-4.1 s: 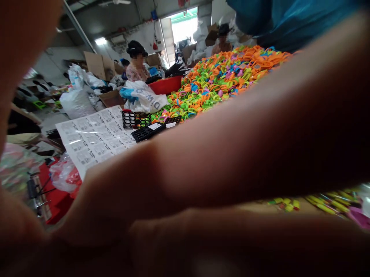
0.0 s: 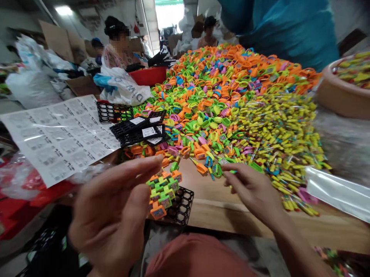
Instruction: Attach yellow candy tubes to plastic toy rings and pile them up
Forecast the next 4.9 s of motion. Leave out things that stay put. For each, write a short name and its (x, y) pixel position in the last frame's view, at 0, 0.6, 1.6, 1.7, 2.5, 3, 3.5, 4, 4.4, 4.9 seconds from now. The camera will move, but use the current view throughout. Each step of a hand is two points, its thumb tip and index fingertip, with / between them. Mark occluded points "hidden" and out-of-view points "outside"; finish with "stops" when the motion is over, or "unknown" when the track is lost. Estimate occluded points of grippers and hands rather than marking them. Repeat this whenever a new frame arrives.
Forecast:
black perforated holder for toy watches: (171, 202) (166, 197) (165, 186) (165, 187) (161, 186) (161, 187) (157, 188) (159, 188) (160, 189) (156, 189)
blue toy watch: hidden (212, 161) (180, 205) (176, 204) (171, 202) (173, 205) (166, 209) stops
orange toy watch: hidden (198, 164) (198, 164) (198, 164) (185, 182) (179, 196) (173, 196) stops
green toy watch: hidden hidden hidden hidden hidden hidden hidden hidden (192, 183) (180, 186)
left hand: (151, 179)/(152, 163) (179, 185)/(184, 171) (190, 185)/(187, 165) (187, 184)/(184, 166) (173, 175)/(179, 163) (184, 180)/(182, 163) (177, 181)/(177, 167) (176, 179)/(176, 163) (172, 176)/(175, 162) (169, 177)/(174, 163)
right hand: (229, 174)/(224, 171) (216, 169)/(217, 165) (187, 203)/(180, 204) (189, 190)/(183, 192) (185, 190)/(179, 190) (182, 202)/(172, 203) (217, 154)/(216, 156) (216, 156)/(215, 155) (201, 189)/(199, 189) (182, 192)/(175, 192)

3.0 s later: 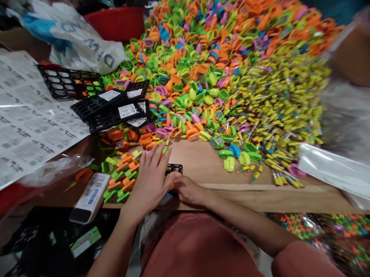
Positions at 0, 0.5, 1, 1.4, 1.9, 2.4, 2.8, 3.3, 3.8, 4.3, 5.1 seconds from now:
black perforated holder for toy watches: (150, 179) (145, 180) (148, 182) (148, 183) (143, 182) (141, 180) (144, 182) (144, 182) (139, 182) (138, 188) (135, 187)
blue toy watch: (166, 199) (158, 202) (160, 203) (159, 203) (160, 202) (162, 199) (159, 203) (159, 205) hidden hidden hidden
orange toy watch: (172, 185) (165, 191) (166, 190) (164, 191) (164, 190) (163, 189) (162, 192) (164, 191) hidden hidden hidden
green toy watch: hidden hidden hidden (186, 168) (172, 173) hidden hidden hidden hidden hidden hidden
green toy watch: hidden (166, 152) (166, 152) (166, 152) (166, 152) (166, 152) (166, 152) (174, 161) hidden hidden hidden
orange toy watch: hidden hidden hidden hidden hidden hidden hidden hidden hidden (157, 146) (165, 160)
left hand: (177, 170)/(173, 150) (169, 171)/(167, 154) (167, 169)/(165, 150) (162, 167)/(164, 149) (159, 168)/(164, 150) (168, 167)/(167, 150) (170, 174)/(166, 153) (167, 172)/(166, 154) (172, 168)/(170, 155) (163, 171)/(165, 163) (159, 170)/(159, 154)
right hand: (175, 189)/(165, 191) (212, 136)/(211, 137) (213, 139)/(211, 138) (196, 174)/(193, 174) (175, 180)/(167, 180) (178, 185)/(170, 187) (171, 148)/(165, 148) (175, 170)/(169, 168) (176, 180)/(169, 181) (169, 143)/(162, 140) (167, 169)/(160, 169)

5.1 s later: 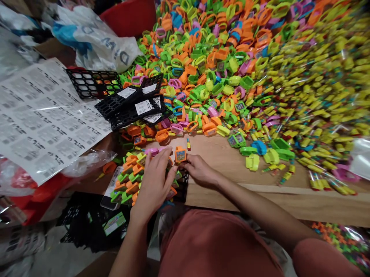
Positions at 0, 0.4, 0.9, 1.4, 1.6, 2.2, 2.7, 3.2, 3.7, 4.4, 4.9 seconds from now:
black perforated holder for toy watches: (153, 182) (150, 179) (149, 175) (148, 178) (146, 178) (145, 177) (146, 175) (145, 176) (146, 176) (145, 180) (146, 176)
orange toy watch: (180, 155) (182, 162) (173, 152) hidden hidden hidden hidden hidden hidden hidden hidden
orange toy watch: hidden hidden (191, 131) (191, 173) (190, 181) (178, 190) (176, 190) (178, 190) (179, 191) stops
orange toy watch: hidden hidden hidden hidden hidden hidden hidden (201, 150) (188, 168) (183, 175) (178, 181)
left hand: (175, 166)/(175, 150) (180, 167)/(183, 154) (171, 155)/(174, 143) (179, 160)/(183, 146) (181, 163)/(184, 147) (185, 166)/(181, 148) (183, 165)/(180, 147) (181, 164)/(181, 148) (178, 162)/(180, 147) (185, 170)/(182, 151) (174, 165)/(176, 146)
right hand: (183, 165)/(176, 165) (184, 169)/(177, 172) (197, 120)/(194, 121) (189, 185)/(188, 187) (188, 189)/(186, 193) (198, 141)/(194, 136) (199, 141)/(198, 133) (207, 162)/(208, 155) (185, 180)/(185, 181) (176, 138)/(172, 138) (188, 156)/(190, 154)

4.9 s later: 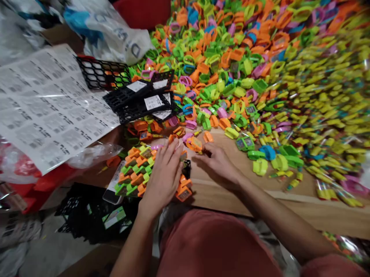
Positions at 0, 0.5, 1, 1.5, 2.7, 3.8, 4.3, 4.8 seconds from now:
black perforated holder for toy watches: (153, 174) (156, 173) (154, 173) (155, 175) (147, 180) (155, 176) (152, 179) (148, 180)
orange toy watch: (184, 194) (184, 194) (184, 193) (180, 198) hidden (178, 203) hidden hidden
orange toy watch: (194, 145) (191, 172) (190, 172) (188, 177) hidden hidden hidden hidden
pink toy watch: hidden (191, 143) (191, 143) (196, 154) hidden (194, 176) hidden hidden
orange toy watch: hidden hidden hidden hidden hidden (191, 159) (171, 163) (171, 163)
left hand: (182, 164)/(186, 146) (182, 162)/(185, 146) (190, 162)/(186, 144) (181, 162)/(184, 150) (193, 171)/(194, 171) (190, 168)/(187, 159) (200, 183)/(202, 171) (200, 188)/(203, 175)
right hand: (196, 156)/(197, 154) (195, 177)/(189, 179) (194, 138)/(189, 140) (196, 163)/(190, 162) (168, 140)/(168, 139) (193, 169)/(189, 170) (191, 165)/(185, 170) (165, 156)/(162, 154)

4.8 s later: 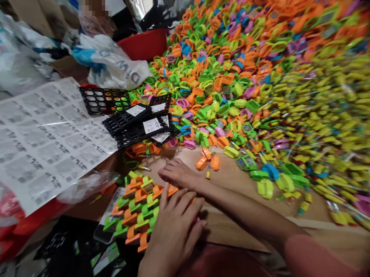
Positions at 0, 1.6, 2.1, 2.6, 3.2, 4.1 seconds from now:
black perforated holder for toy watches: (147, 215) hidden hidden (208, 175) (202, 197) (202, 197)
clear plastic bag: hidden outside outside outside (326, 123) (257, 150)
right hand: (165, 179)/(162, 176) outside outside outside outside (294, 144)/(290, 125)

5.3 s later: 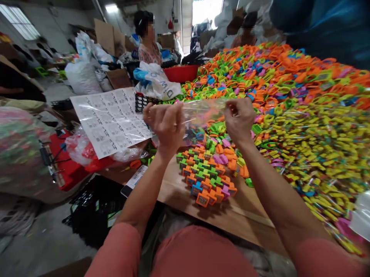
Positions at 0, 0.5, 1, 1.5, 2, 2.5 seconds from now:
black perforated holder for toy watches: (205, 174) (205, 174) (205, 174) (206, 192) (208, 196) (216, 206)
blue toy watch: (197, 189) (197, 189) (197, 189) (195, 208) (196, 210) (201, 228)
orange toy watch: (202, 199) (202, 199) (202, 199) (200, 224) (199, 227) hidden
pink toy watch: (225, 191) (225, 191) (225, 191) (229, 217) (229, 221) hidden
clear plastic bag: (199, 114) (187, 125) (183, 99) (188, 144) (186, 146) (199, 159)
left hand: (179, 113)/(181, 110) (163, 124)/(163, 128) (174, 150)/(177, 147) (175, 179)/(179, 176) (183, 184)/(185, 184) (189, 183)/(187, 183)
right hand: (224, 108)/(223, 109) (206, 113)/(211, 117) (211, 139)/(209, 144) (212, 170)/(211, 175) (206, 179)/(203, 177) (216, 188)/(218, 187)

